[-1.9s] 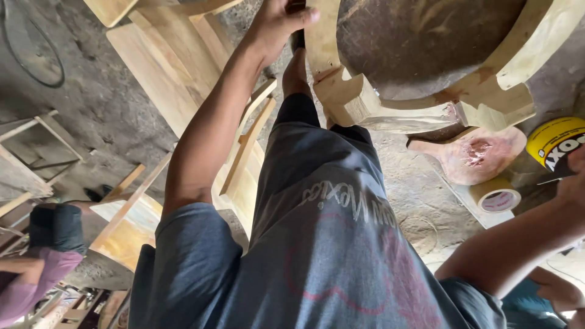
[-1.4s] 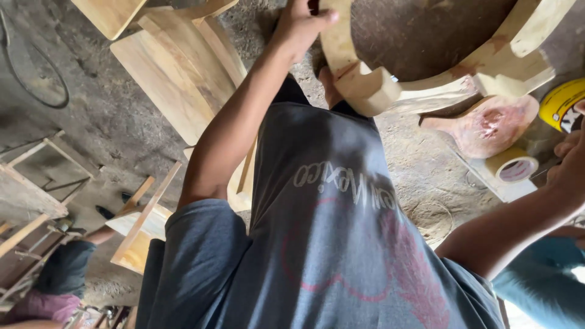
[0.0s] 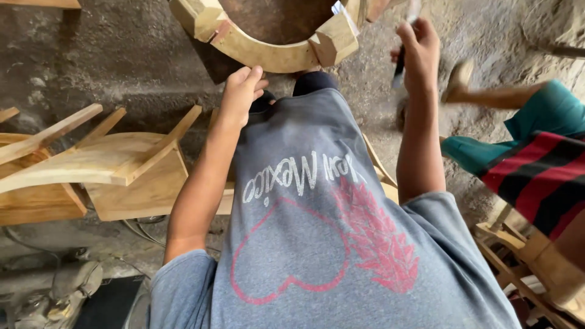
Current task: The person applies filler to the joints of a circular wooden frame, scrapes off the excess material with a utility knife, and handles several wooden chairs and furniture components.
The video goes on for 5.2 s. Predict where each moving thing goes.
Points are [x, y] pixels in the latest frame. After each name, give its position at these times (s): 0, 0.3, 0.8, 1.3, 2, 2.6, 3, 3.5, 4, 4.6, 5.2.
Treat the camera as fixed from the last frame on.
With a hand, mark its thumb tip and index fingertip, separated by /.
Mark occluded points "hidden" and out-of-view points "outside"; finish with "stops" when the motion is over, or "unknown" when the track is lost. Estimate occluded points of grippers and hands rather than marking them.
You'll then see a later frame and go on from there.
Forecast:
knife with black handle: [406, 41] [421, 73] [380, 45] [331, 64] [246, 41] [277, 7] [282, 2] [282, 8] [282, 18] outside outside
left hand: [256, 69]/[262, 72] [217, 88]/[221, 82] [103, 59]/[110, 52] outside outside outside outside outside outside outside outside
right hand: [402, 27]/[404, 22] [420, 72]/[425, 59] [391, 31]/[399, 20] [350, 59]/[356, 56] [244, 47]/[252, 39] [273, 2]/[285, 4] [274, 2]/[282, 1] [273, 4]/[282, 5] [277, 8]/[283, 7] outside outside

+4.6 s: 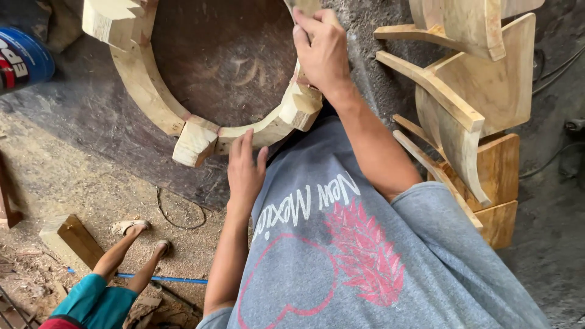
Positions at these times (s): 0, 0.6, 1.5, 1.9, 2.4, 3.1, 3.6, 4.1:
knife with black handle: [303, 7] [293, 9] [304, 17] [309, 35] [327, 55] [315, 45] [296, 54] [265, 58]
left hand: [265, 148]/[250, 128] [262, 151]/[255, 135] [260, 150]/[257, 135] [262, 155]/[259, 140] [270, 154]/[258, 136] [293, 152]/[279, 140] [268, 157]/[249, 146] [257, 165]/[241, 154]
right hand: [297, 24]/[297, 8] [279, 22]/outside [305, 43]/[303, 21] [311, 51]/[304, 31] [331, 49]/[322, 36] [318, 56]/[307, 42] [304, 54]/[295, 41] [271, 59]/[261, 44]

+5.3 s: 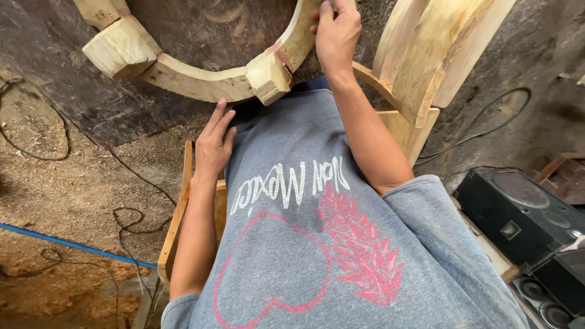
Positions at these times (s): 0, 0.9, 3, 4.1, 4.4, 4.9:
knife with black handle: [333, 7] [372, 38] [252, 53] [243, 27] [238, 40] [241, 29]
left hand: [234, 128]/[232, 111] [250, 121]/[250, 113] [220, 144]/[220, 148] [287, 118]/[267, 102] [285, 119]/[271, 104] [281, 123]/[269, 109]
right hand: outside/[322, 1] [390, 54]/[366, 39] [261, 55]/[245, 49] [230, 21]/[246, 26] [222, 35]/[238, 36] [218, 19]/[243, 25]

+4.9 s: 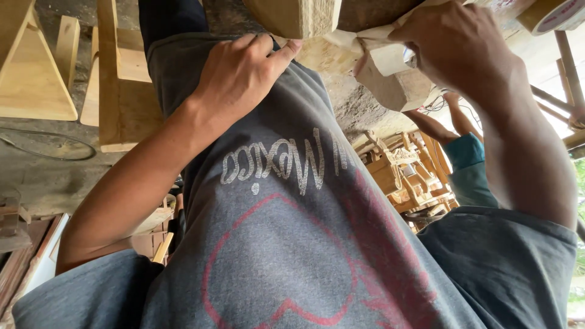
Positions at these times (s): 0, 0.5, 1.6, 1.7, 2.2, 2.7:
knife with black handle: [402, 38] [414, 33] [388, 46] [394, 48] [404, 74] [363, 115]
left hand: [277, 54]/[298, 36] [280, 49]/[296, 32] [278, 45]/[295, 27] [279, 44]/[296, 27] [277, 53]/[286, 36] [265, 65]/[293, 39]
right hand: [425, 30]/[400, 34] [434, 35]/[414, 43] [408, 48]/[410, 57] [412, 54]/[416, 62] [411, 95]/[406, 86] [350, 133]/[364, 121]

